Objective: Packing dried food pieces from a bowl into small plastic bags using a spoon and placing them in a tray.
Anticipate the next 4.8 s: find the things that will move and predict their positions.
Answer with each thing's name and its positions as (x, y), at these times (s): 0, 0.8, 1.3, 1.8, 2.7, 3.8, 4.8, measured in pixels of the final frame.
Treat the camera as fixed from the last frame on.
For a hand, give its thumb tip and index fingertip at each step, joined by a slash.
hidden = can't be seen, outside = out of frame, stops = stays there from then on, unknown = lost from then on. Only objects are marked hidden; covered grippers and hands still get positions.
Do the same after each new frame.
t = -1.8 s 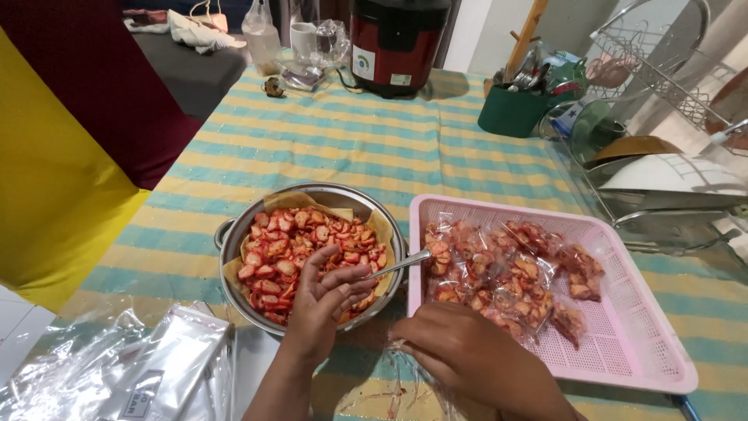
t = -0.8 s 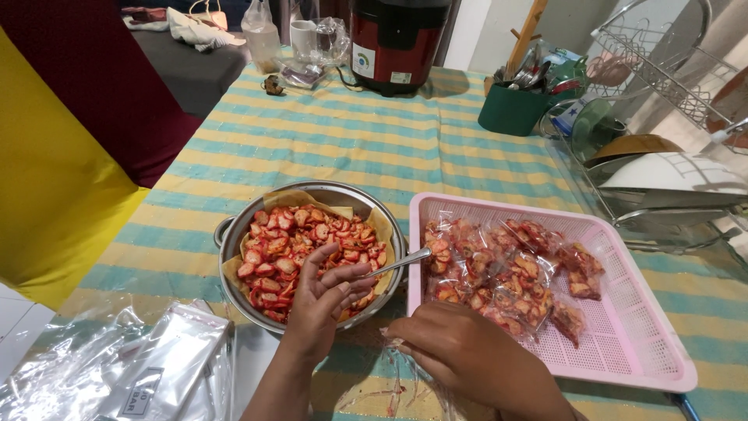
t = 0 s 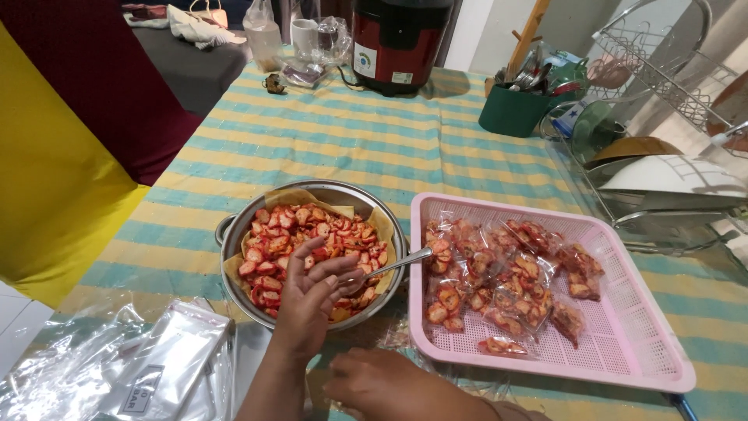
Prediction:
left hand: (335, 278)/(324, 241) (317, 272)/(303, 236) stops
right hand: (344, 405)/(336, 395) (325, 396)/(322, 392) (316, 393)/(318, 391) (316, 393)/(309, 383) (314, 396)/(312, 394) (305, 417)/(312, 402) (324, 387)/(324, 380)

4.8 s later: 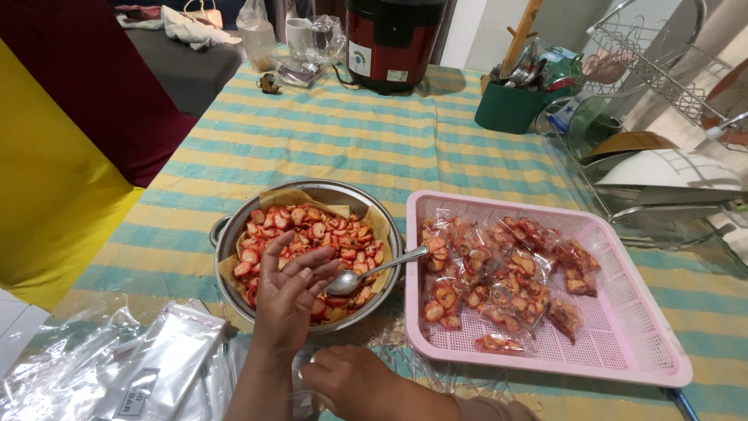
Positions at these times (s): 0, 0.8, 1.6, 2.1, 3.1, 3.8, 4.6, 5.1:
small clear plastic bag: (304, 380) (319, 366) (361, 298) (351, 298) (323, 271) (328, 284) (337, 276) (332, 276)
left hand: (309, 272)/(294, 236) (305, 270)/(291, 235) (318, 263)/(322, 247) (312, 270)/(354, 287) (313, 264)/(316, 270) (316, 276)/(319, 270) (329, 272)/(315, 241) (324, 265)/(325, 261)
right hand: (321, 388)/(321, 380) (363, 359)/(365, 362) (401, 319)/(393, 302) (391, 322)/(378, 304) (382, 340)/(370, 339) (362, 313)/(360, 289) (401, 287)/(385, 275) (380, 291)/(373, 284)

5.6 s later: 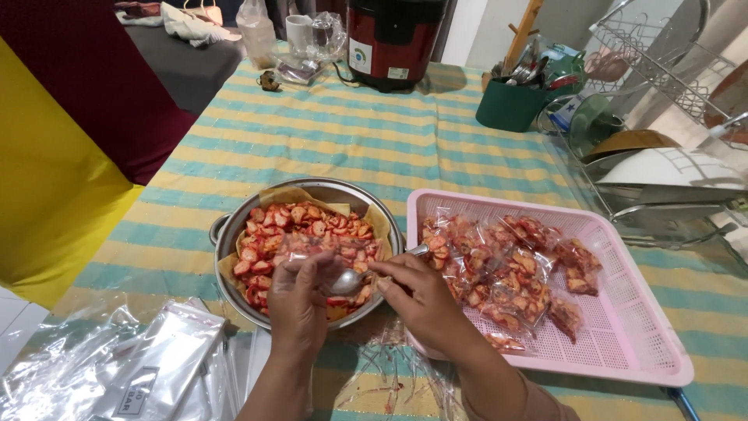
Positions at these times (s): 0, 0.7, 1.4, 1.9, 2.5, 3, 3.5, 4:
metal spoon: (372, 271) (372, 271) (372, 271) (372, 271) (367, 270) (364, 273) (365, 286) (362, 288)
small clear plastic bag: (325, 262) (336, 268) (342, 278) (344, 289) (280, 275) stops
left hand: (312, 260)/(322, 258) (331, 272)/(340, 264) (315, 274)/(315, 236) (319, 266)/(315, 251) (241, 263)/(239, 255) stops
right hand: (382, 282)/(369, 263) (376, 292)/(351, 259) (362, 327)/(357, 254) (356, 331)/(318, 284) (410, 267)/(408, 237) (404, 284)/(402, 281) (399, 294)/(386, 293) (399, 296)/(382, 301)

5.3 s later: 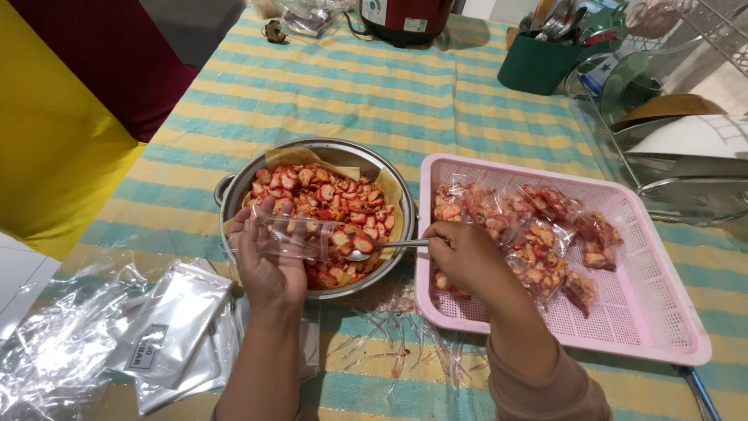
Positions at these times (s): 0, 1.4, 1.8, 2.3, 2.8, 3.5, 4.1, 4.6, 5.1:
metal spoon: (390, 244) (381, 249) (388, 244) (401, 237) (392, 241) (380, 229) (380, 211) (390, 205) (406, 226)
small clear plastic bag: (289, 236) (289, 236) (290, 236) (302, 232) (316, 236) (338, 227) (333, 221) (323, 220) (296, 214)
left hand: (250, 223)/(246, 217) (252, 223)/(246, 216) (253, 222)/(246, 216) (260, 224)/(253, 223) (270, 224)/(263, 225) (291, 228)/(298, 213) (292, 228)/(288, 208) (284, 227)/(284, 207) (256, 226)/(254, 208)
right hand: (437, 257)/(422, 253) (424, 259)/(409, 255) (436, 254)/(418, 249) (465, 249)/(445, 246) (456, 251)/(434, 247) (427, 244)/(412, 238) (436, 228)/(424, 218) (444, 225)/(432, 216) (438, 237)/(430, 229)

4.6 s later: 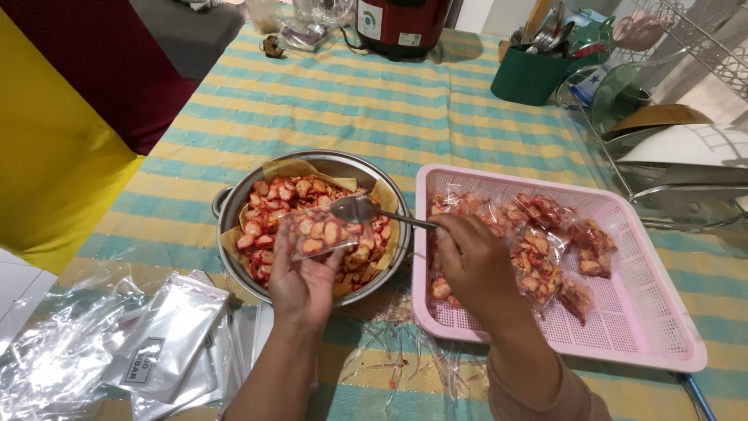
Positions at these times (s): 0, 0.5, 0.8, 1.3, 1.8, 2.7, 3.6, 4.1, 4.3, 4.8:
metal spoon: (387, 215) (403, 236) (394, 245) (396, 242) (382, 260) (399, 245) (418, 229) (378, 240) (364, 233) (377, 228)
small clear plastic bag: (321, 230) (294, 225) (294, 226) (295, 224) (297, 226) (296, 227) (316, 232) (331, 234) (328, 235) (320, 233)
left hand: (282, 238)/(283, 219) (255, 237)/(253, 219) (254, 236)/(253, 219) (256, 235)/(253, 219) (258, 233)/(255, 217) (260, 235)/(257, 217) (282, 238)/(277, 215) (298, 242)/(291, 220) (298, 242)/(289, 218) (291, 243)/(280, 224)
right hand: (440, 234)/(428, 226) (435, 247)/(427, 239) (428, 251)/(417, 246) (426, 252)/(415, 248) (416, 260)/(404, 260) (447, 252)/(433, 246) (480, 229)/(465, 232) (439, 242)/(424, 243) (423, 246)/(409, 236) (436, 243)/(421, 229)

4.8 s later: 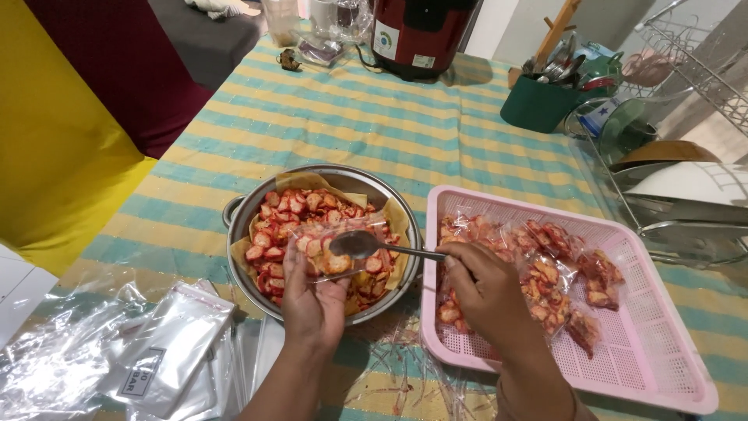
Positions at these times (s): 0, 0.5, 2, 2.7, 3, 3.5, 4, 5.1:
metal spoon: (392, 248) (406, 260) (433, 252) (389, 235) (398, 236) (408, 257) (390, 280) (408, 269)
small clear plastic bag: (333, 249) (306, 243) (304, 242) (330, 248) (330, 246) (314, 237) (343, 246) (396, 294)
left hand: (304, 258)/(292, 237) (271, 251)/(265, 233) (271, 251)/(265, 233) (308, 257)/(294, 244) (304, 259)/(289, 243) (275, 252)/(270, 237) (305, 250)/(305, 228) (383, 290)/(396, 278)
right hand: (452, 266)/(436, 251) (448, 272)/(433, 263) (488, 270)/(474, 260) (442, 264)/(434, 241) (451, 261)/(443, 241) (453, 266)/(441, 261) (426, 285)/(419, 272) (429, 269)/(421, 250)

